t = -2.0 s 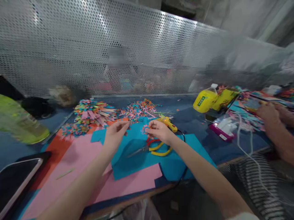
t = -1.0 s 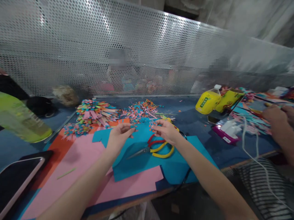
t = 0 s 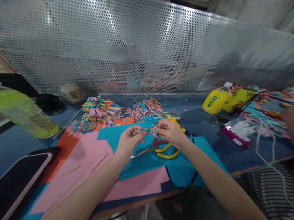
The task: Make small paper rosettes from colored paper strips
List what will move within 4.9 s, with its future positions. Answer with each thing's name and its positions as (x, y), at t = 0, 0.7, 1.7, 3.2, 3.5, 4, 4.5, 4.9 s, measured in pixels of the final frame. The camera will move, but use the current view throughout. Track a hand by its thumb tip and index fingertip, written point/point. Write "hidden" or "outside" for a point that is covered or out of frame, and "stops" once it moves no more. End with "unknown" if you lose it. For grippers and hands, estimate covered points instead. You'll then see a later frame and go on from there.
small multicolored paper rosette: (154, 131) (154, 131) (154, 130) (153, 138) (153, 136) (154, 132) (153, 139) (154, 141)
left hand: (147, 131)/(142, 129) (150, 132)/(146, 129) (149, 133)/(147, 125) (151, 134)/(150, 137) (149, 132)/(149, 137) (131, 120)/(132, 117) (151, 132)/(152, 132) (151, 136)/(151, 136)
right hand: (156, 130)/(158, 127) (157, 131)/(159, 127) (156, 130)/(160, 128) (160, 142)/(158, 144) (161, 140)/(159, 142) (161, 134)/(158, 134) (160, 136)/(157, 137) (161, 133)/(156, 134)

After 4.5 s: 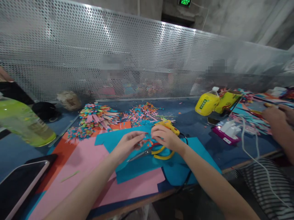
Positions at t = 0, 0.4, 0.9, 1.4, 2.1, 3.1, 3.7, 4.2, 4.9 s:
small multicolored paper rosette: (149, 141) (149, 143) (145, 133) (140, 128) (137, 126) stops
yellow hot glue gun: (168, 125) (168, 125) (164, 124) (162, 113) (158, 115) (158, 116) (158, 116) (157, 116) (167, 119)
left hand: (146, 135)/(148, 135) (146, 138)/(146, 139) (143, 134)/(141, 132) (138, 131)/(136, 128) (136, 129)/(134, 127) stops
right hand: (155, 137)/(152, 139) (156, 135)/(151, 136) (163, 129)/(172, 125) (165, 121)/(169, 115) (164, 124)/(165, 117) (164, 124)/(164, 118) (164, 125)/(164, 118) (164, 125)/(163, 118) (167, 124)/(172, 119)

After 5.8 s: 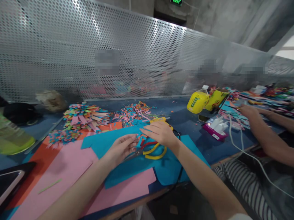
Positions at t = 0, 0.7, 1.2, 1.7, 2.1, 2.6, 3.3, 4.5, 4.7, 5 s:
small multicolored paper rosette: (141, 139) (142, 137) (141, 139) (145, 133) (145, 133) (142, 140) (142, 140) (146, 132) (146, 136) (146, 138)
left hand: (137, 137)/(136, 136) (134, 140)/(137, 133) (139, 139)/(138, 134) (133, 134)/(133, 129) (132, 133)/(132, 128) (140, 139)/(137, 128) (138, 139)/(136, 128) (128, 132)/(128, 127) (128, 132)/(134, 131) (140, 149)/(137, 137)
right hand: (148, 134)/(141, 130) (148, 133)/(143, 129) (147, 135)/(141, 131) (150, 131)/(145, 127) (151, 131)/(145, 126) (149, 134)/(143, 130) (149, 134)/(143, 130) (151, 131)/(143, 124) stops

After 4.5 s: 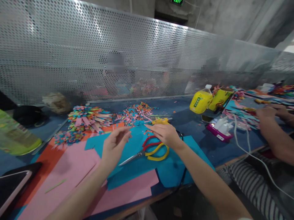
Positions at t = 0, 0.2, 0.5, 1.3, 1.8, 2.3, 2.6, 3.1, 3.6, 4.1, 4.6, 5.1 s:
small multicolored paper rosette: (148, 133) (148, 137) (148, 139) (147, 140) (145, 142) (146, 138) (145, 140) (145, 140) (145, 139) (146, 141) (147, 141) (144, 133)
left hand: (130, 133)/(130, 128) (130, 133)/(136, 132) (142, 151)/(139, 138) (141, 146)/(137, 146) (141, 146)/(137, 143) (139, 143)/(139, 148) (141, 143)/(141, 148) (141, 142)/(141, 146) (139, 141)/(141, 147) (128, 134)/(122, 126) (130, 134)/(129, 122) (137, 138)/(137, 146)
right hand: (152, 132)/(145, 125) (153, 134)/(144, 127) (153, 134)/(145, 127) (153, 136)/(144, 130) (151, 138)/(141, 132) (154, 134)/(144, 127) (153, 136)/(142, 129) (153, 136)/(144, 129) (153, 135)/(144, 129) (148, 140)/(156, 143) (149, 141)/(155, 145) (149, 137)/(146, 134)

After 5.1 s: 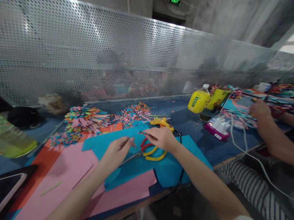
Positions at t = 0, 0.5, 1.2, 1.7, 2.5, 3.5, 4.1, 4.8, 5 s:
small multicolored paper rosette: (142, 133) (142, 140) (142, 140) (143, 141) (143, 140) (145, 132) (145, 142) (144, 140) (144, 138)
left hand: (134, 138)/(135, 146) (138, 139)/(141, 147) (141, 141)/(141, 148) (138, 140)/(141, 148) (140, 141)/(140, 150) (133, 138)/(138, 146) (136, 141)/(138, 137) (138, 141)/(139, 140) (139, 143)/(139, 144)
right hand: (147, 136)/(144, 134) (151, 135)/(142, 130) (151, 135)/(141, 131) (151, 135)/(143, 131) (151, 136)/(142, 131) (150, 135)/(145, 132) (147, 141)/(152, 146) (146, 141)/(150, 144) (146, 138)/(150, 141)

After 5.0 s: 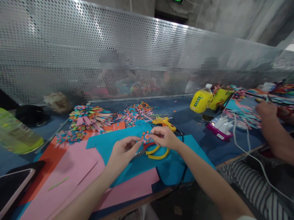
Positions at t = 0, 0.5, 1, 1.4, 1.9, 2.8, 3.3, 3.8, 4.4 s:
small multicolored paper rosette: (147, 137) (149, 128) (142, 140) (143, 140) (143, 140) (142, 142) (142, 142) (142, 142) (136, 135)
left hand: (142, 142)/(142, 142) (137, 137)/(137, 135) (138, 137)/(139, 129) (140, 137)/(144, 133) (141, 137)/(143, 133) (127, 131)/(131, 129) (88, 116)/(83, 110) (137, 142)/(140, 130) (138, 133)/(137, 125)
right hand: (149, 137)/(153, 140) (153, 127)/(155, 132) (146, 135)/(143, 128) (146, 136)/(144, 137) (149, 132)/(144, 130) (153, 131)/(154, 135) (155, 127)/(154, 129) (160, 120)/(162, 128) (156, 124)/(155, 128)

